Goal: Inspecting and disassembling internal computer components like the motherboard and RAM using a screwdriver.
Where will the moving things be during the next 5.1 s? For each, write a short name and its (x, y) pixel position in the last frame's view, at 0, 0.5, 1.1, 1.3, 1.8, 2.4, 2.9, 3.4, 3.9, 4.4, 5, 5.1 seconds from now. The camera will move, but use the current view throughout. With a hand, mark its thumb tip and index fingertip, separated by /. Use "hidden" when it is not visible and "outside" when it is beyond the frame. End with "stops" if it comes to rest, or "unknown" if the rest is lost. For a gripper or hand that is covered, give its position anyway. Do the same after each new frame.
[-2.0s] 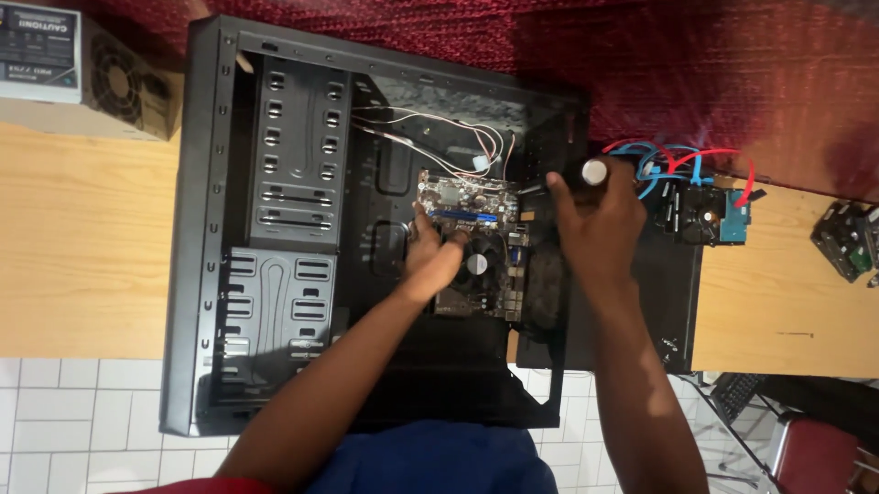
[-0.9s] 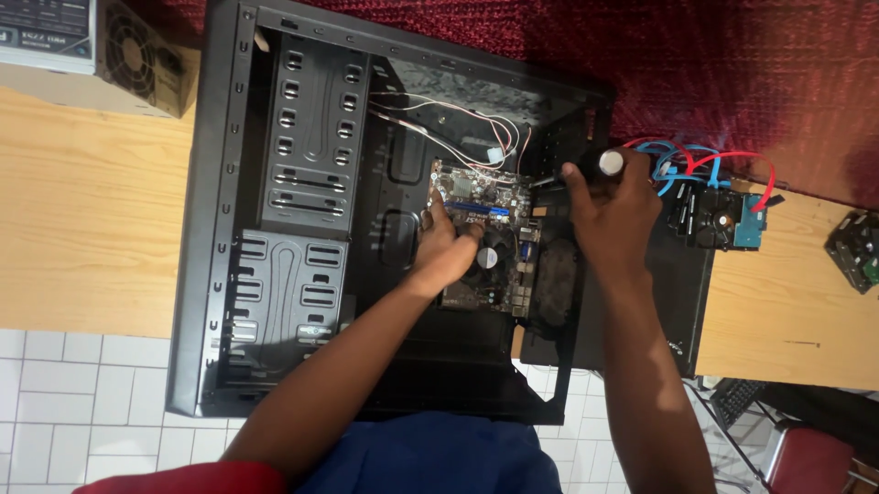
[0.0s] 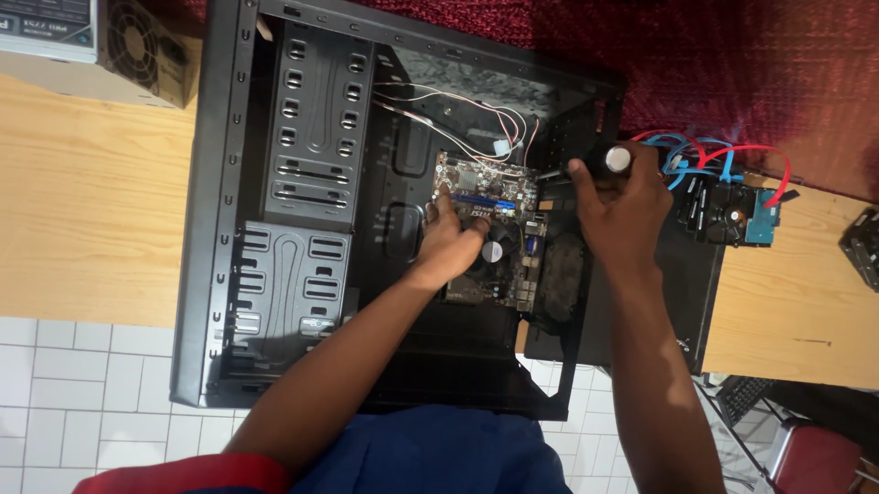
long screwdriver with black and green handle: (592, 166) (589, 169) (586, 172) (586, 171) (598, 162) (590, 173) (581, 177) (579, 185) (579, 158) (576, 161) (578, 181) (579, 179)
left hand: (486, 219)/(442, 188) (488, 221)/(443, 189) (486, 219)/(442, 188) (485, 220)/(443, 189) (485, 222)/(443, 186) (490, 230)/(453, 192) (490, 226)/(448, 189) (482, 223)/(448, 206) (493, 230)/(461, 216) (495, 238)/(473, 221) stops
right hand: (581, 163)/(620, 152) (578, 168)/(615, 155) (570, 172)/(605, 159) (572, 170)/(610, 155) (604, 153)/(628, 121) (583, 158)/(604, 145) (575, 155)/(601, 150) (571, 200)/(574, 167) (582, 159)/(591, 151) (580, 162)/(599, 154) (561, 181)/(583, 172) (562, 196)/(583, 172)

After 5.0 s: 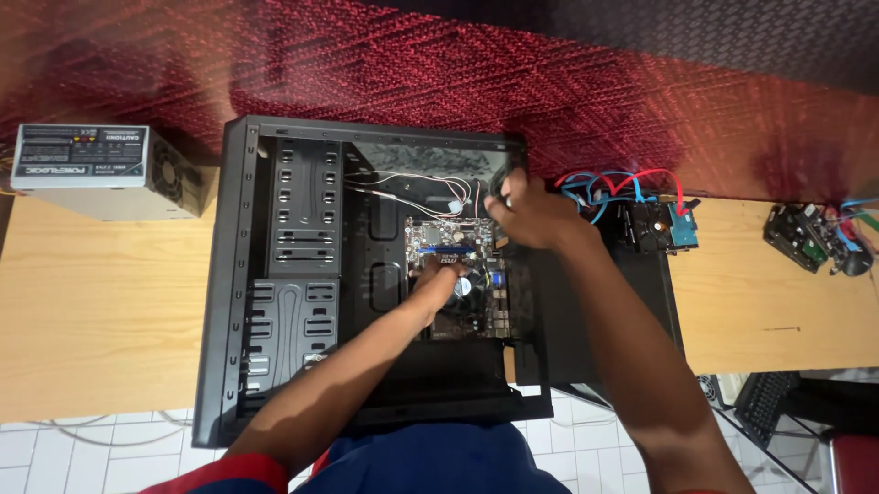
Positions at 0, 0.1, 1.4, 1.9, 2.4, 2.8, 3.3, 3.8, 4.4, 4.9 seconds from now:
long screwdriver with black and green handle: (503, 200) (504, 199) (518, 178) (523, 192) (518, 189) (512, 194) (513, 185) (517, 202) (510, 202) (510, 199)
right hand: (488, 199)/(508, 195) (494, 213)/(508, 196) (517, 173)/(515, 167) (509, 192)/(520, 178) (519, 200)/(514, 171) (492, 190)/(505, 183) (503, 191)/(518, 171) (519, 216)/(506, 195) (513, 212)/(503, 186) (509, 197)/(531, 192)

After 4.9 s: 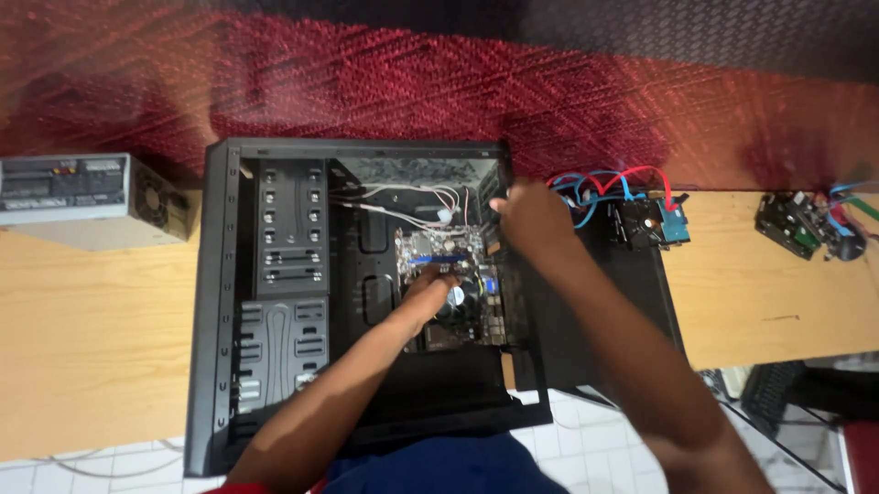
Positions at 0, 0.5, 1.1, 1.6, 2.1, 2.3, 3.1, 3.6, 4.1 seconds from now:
long screwdriver with black and green handle: (499, 209) (490, 196) (493, 203) (492, 208) (652, 332) (623, 420) (621, 389) (610, 371) (667, 430)
left hand: (462, 278)/(448, 267) (460, 281)/(444, 269) (460, 280)/(445, 267) (461, 282)/(442, 268) (450, 302)/(435, 280) (426, 297)/(414, 294) (398, 259)/(405, 261) (410, 272)/(405, 268) (410, 284)/(396, 274)
right hand: (498, 207)/(519, 201) (492, 224)/(494, 203) (489, 201)/(510, 192) (488, 199)/(506, 193) (671, 391)/(654, 344) (562, 444)/(554, 423) (561, 394)/(562, 404) (566, 401)/(564, 411) (646, 410)/(643, 420)

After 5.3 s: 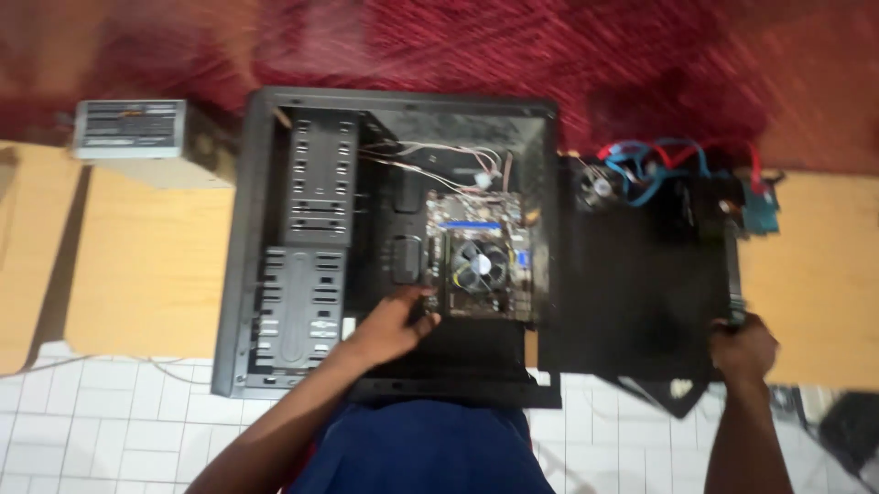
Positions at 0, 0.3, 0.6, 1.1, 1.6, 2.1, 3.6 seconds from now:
long screwdriver with black and green handle: (735, 302) (671, 329) (603, 367) (606, 363) (568, 380) (557, 381) (548, 388)
small metal screw: hidden hidden (502, 368) (474, 386) (492, 385) (469, 362) (447, 367)
left hand: (435, 318)/(435, 294) (499, 359)/(509, 338) (501, 397)/(511, 388) (482, 395)/(464, 402) (497, 399)/(491, 383) (477, 378)/(469, 358) (449, 383)/(449, 366)
right hand: (714, 326)/(734, 327) (582, 351)/(621, 352) (511, 393)/(545, 402) (559, 419)/(555, 398) (572, 408)/(580, 374) (568, 408)/(570, 375) (566, 418)/(568, 378)

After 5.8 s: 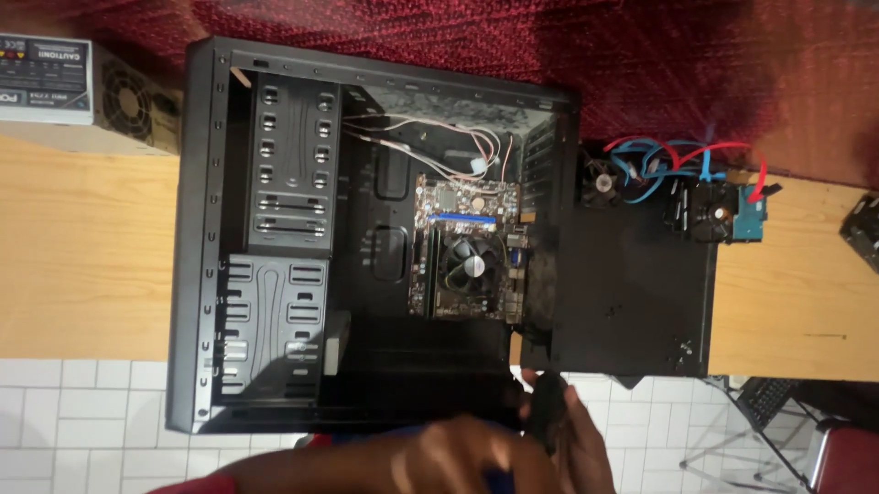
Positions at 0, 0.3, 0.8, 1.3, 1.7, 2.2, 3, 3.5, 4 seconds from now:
long screwdriver with black and green handle: (547, 408) (556, 401) (652, 364) (674, 238) (573, 191) (549, 184) stops
small metal screw: hidden outside (527, 328) (539, 212) hidden hidden hidden hidden hidden
left hand: outside outside (444, 308)/(456, 296) (422, 210)/(405, 180) (446, 221)/(414, 198) (450, 219)/(417, 199) (453, 212)/(416, 201) stops
right hand: (569, 387)/(526, 373) (577, 384)/(531, 371) (713, 390)/(700, 370) (775, 272)/(820, 232) (595, 194)/(618, 159) (557, 183)/(570, 152) (556, 184)/(569, 153) (554, 182)/(568, 152) (551, 179)/(573, 154)

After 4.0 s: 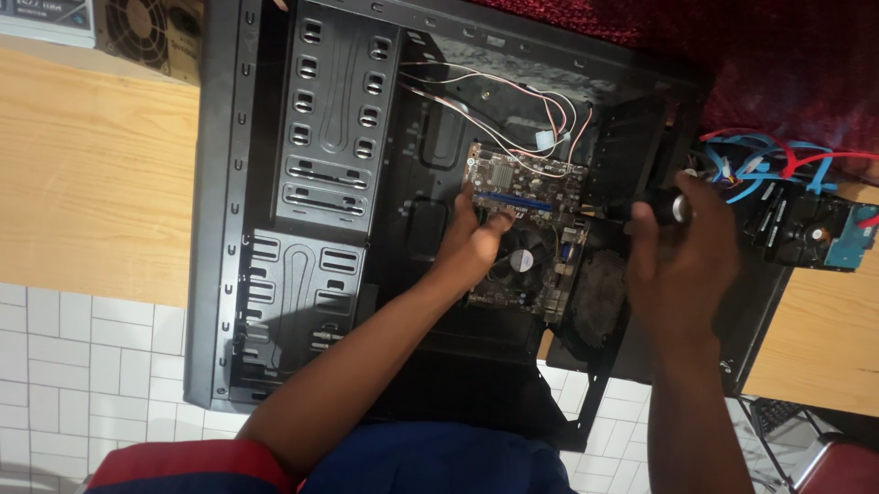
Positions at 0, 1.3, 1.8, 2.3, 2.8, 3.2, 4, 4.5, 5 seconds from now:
long screwdriver with black and green handle: (639, 210) (625, 238) (635, 243) (642, 251) (637, 245) (640, 249) (632, 253) (627, 252) (636, 259)
left hand: (508, 212)/(467, 182) (497, 266)/(498, 227) (490, 290)/(504, 225) (495, 287)/(505, 227) (501, 292)/(509, 223) (502, 291)/(512, 230) stops
right hand: (645, 206)/(682, 180) (629, 226)/(663, 215) (644, 248)/(667, 219) (647, 244)/(665, 229) (633, 239)/(660, 231) (646, 253)/(650, 236) (629, 258)/(638, 241) (634, 260)/(650, 232) (637, 275)/(642, 239)

